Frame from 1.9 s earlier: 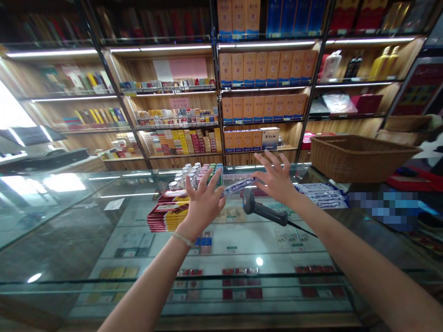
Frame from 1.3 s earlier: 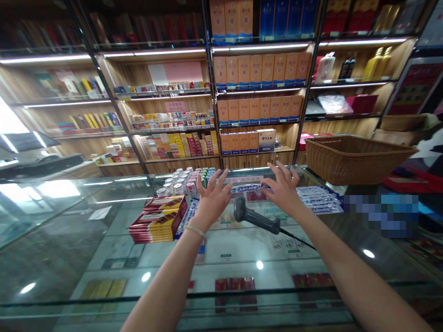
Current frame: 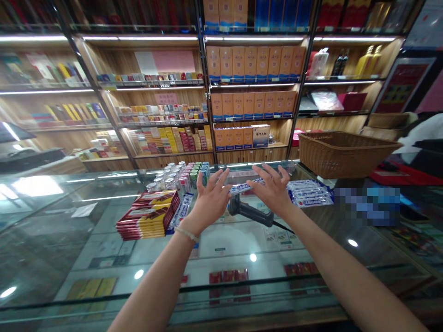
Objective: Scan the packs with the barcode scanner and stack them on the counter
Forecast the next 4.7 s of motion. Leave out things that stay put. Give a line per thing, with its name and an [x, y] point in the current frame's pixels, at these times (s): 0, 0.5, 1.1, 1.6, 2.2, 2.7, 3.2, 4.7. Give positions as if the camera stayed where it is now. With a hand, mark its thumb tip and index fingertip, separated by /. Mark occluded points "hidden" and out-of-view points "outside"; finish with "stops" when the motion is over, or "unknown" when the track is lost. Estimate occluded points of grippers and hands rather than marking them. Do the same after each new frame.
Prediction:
long blue and white candy pack: [242, 187] [238, 188] [239, 187] [239, 188] [240, 185] [237, 183] [228, 178] [221, 179]
dark gray barcode scanner: [248, 211] [248, 211] [248, 211] [248, 211] [248, 211] [248, 211] [248, 211] [257, 192]
left hand: [229, 195]/[233, 190] [231, 194]/[229, 190] [226, 190]/[224, 191] [228, 192]/[230, 182] [224, 192]/[224, 186] [221, 191]/[220, 185] [213, 187]/[213, 182] [207, 188]/[207, 183]
right hand: [251, 186]/[249, 184] [250, 187]/[250, 186] [249, 191]/[249, 181] [248, 191]/[248, 184] [248, 188]/[254, 172] [258, 179]/[259, 185] [248, 180]/[251, 173] [250, 200]/[251, 198]

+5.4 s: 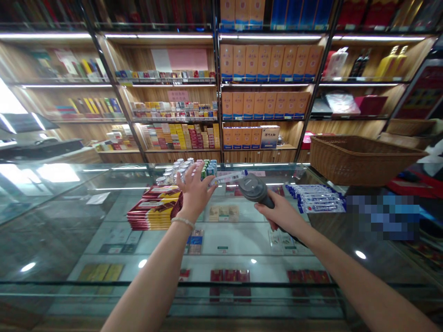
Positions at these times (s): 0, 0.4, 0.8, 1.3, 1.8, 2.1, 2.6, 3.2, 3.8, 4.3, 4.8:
long blue and white candy pack: [229, 177] [229, 177] [231, 177] [231, 178] [232, 179] [233, 180] [244, 183] [249, 186] stops
dark gray barcode scanner: [263, 197] [266, 193] [259, 199] [253, 207] [252, 210] [256, 212] stops
left hand: [215, 184]/[215, 180] [215, 185]/[215, 181] [216, 186]/[216, 181] [217, 186]/[217, 181] [218, 187]/[218, 181] [218, 187]/[218, 181] [228, 190]/[230, 184] [237, 194]/[236, 189] [238, 190]/[234, 190] [238, 189]/[236, 193] [242, 200]/[239, 186]
right hand: [254, 206]/[254, 201] [261, 201]/[264, 191] [257, 207]/[257, 195] [250, 214]/[254, 204] [247, 218]/[250, 206] [244, 215]/[253, 202] [259, 187]/[261, 178] [263, 187]/[261, 186] [264, 185]/[262, 186] [256, 195]/[256, 187] [257, 191]/[258, 186]

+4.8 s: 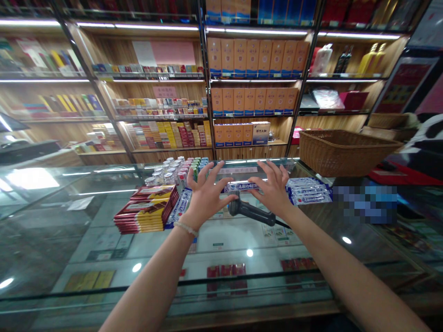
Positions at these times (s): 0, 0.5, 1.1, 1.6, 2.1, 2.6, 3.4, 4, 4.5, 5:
long blue and white candy pack: [242, 186] [243, 182] [241, 179] [263, 174] [296, 181] [316, 188] [316, 194] [318, 195] [312, 203] [312, 203]
left hand: [235, 197]/[231, 183] [227, 188]/[226, 183] [223, 187]/[221, 181] [242, 181]/[241, 177] [275, 188]/[275, 185] [297, 194]/[298, 191] [299, 198]/[301, 195] [302, 200]/[303, 186] [311, 197]/[311, 176] [294, 176]/[290, 157]
right hand: [249, 188]/[250, 182] [249, 187]/[256, 171] [260, 174]/[262, 178] [284, 169]/[284, 173] [317, 177]/[316, 181] [337, 188]/[335, 191] [337, 194]/[337, 194] [338, 192]/[338, 187] [328, 191]/[331, 174] [315, 177]/[316, 161]

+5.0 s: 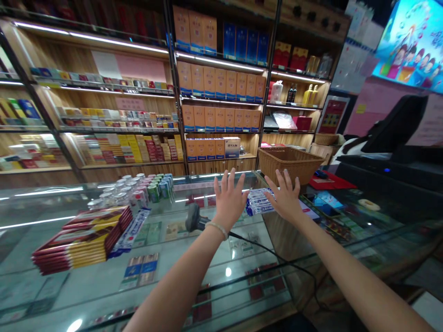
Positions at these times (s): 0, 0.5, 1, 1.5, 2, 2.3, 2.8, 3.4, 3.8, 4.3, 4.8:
long blue and white candy pack: [132, 230] [132, 230] [132, 230] [132, 230] [132, 230] [132, 230] [132, 230] [138, 236] [141, 235] [149, 229] [156, 223]
left hand: [247, 191]/[243, 175] [206, 192]/[201, 176] [166, 196]/[164, 184] [161, 208]/[160, 199] [136, 216]/[137, 213] [140, 231]/[135, 232] [127, 232]/[130, 224] [131, 238]/[131, 231] [132, 242]/[133, 233] [144, 244]/[140, 233] [143, 235]/[145, 232]
right hand: [266, 191]/[266, 178] [234, 191]/[234, 177] [208, 192]/[208, 178] [208, 200]/[208, 189] [205, 205]/[205, 195] [204, 207]/[203, 196] [165, 215]/[160, 204] [149, 221]/[142, 221] [149, 217]/[149, 219] [159, 210]/[159, 212] [172, 206]/[172, 206]

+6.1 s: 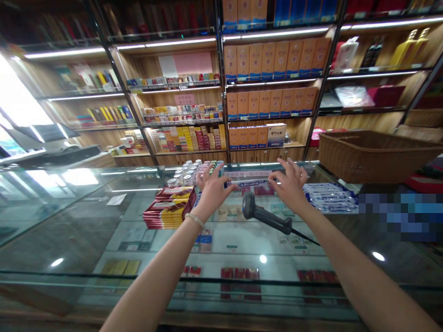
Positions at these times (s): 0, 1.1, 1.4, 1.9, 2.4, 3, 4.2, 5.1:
dark gray barcode scanner: [264, 215] [264, 215] [264, 215] [264, 215] [264, 215] [264, 215] [259, 210] [276, 193]
long blue and white candy pack: [251, 183] [250, 188] [251, 186] [252, 185] [252, 185] [252, 184] [247, 178] [239, 176]
left hand: [235, 185]/[232, 184] [241, 188]/[238, 188] [241, 186]/[238, 186] [240, 186]/[240, 187] [240, 188]/[239, 189] [242, 188]/[243, 180] [230, 187]/[232, 180] [226, 184]/[225, 178]
right hand: [269, 179]/[270, 181] [261, 190]/[261, 182] [262, 188]/[260, 180] [262, 188]/[262, 186] [263, 186]/[264, 180] [263, 187]/[264, 180] [248, 221]/[256, 192] [270, 203]/[267, 192]

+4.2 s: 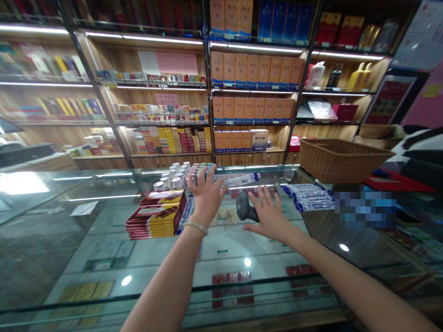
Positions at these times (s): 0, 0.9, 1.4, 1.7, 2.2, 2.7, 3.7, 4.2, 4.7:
dark gray barcode scanner: [251, 212] [269, 194] [268, 201] [267, 201] [264, 200] [256, 211] [257, 214] [262, 215] [262, 215]
right hand: [242, 224]/[249, 194] [265, 204]/[260, 193] [261, 212]/[259, 206] [261, 212]/[257, 202] [261, 211]/[259, 198] [256, 220]/[253, 207] [253, 225]/[251, 206] [261, 187]/[256, 178] [258, 189]/[257, 181]

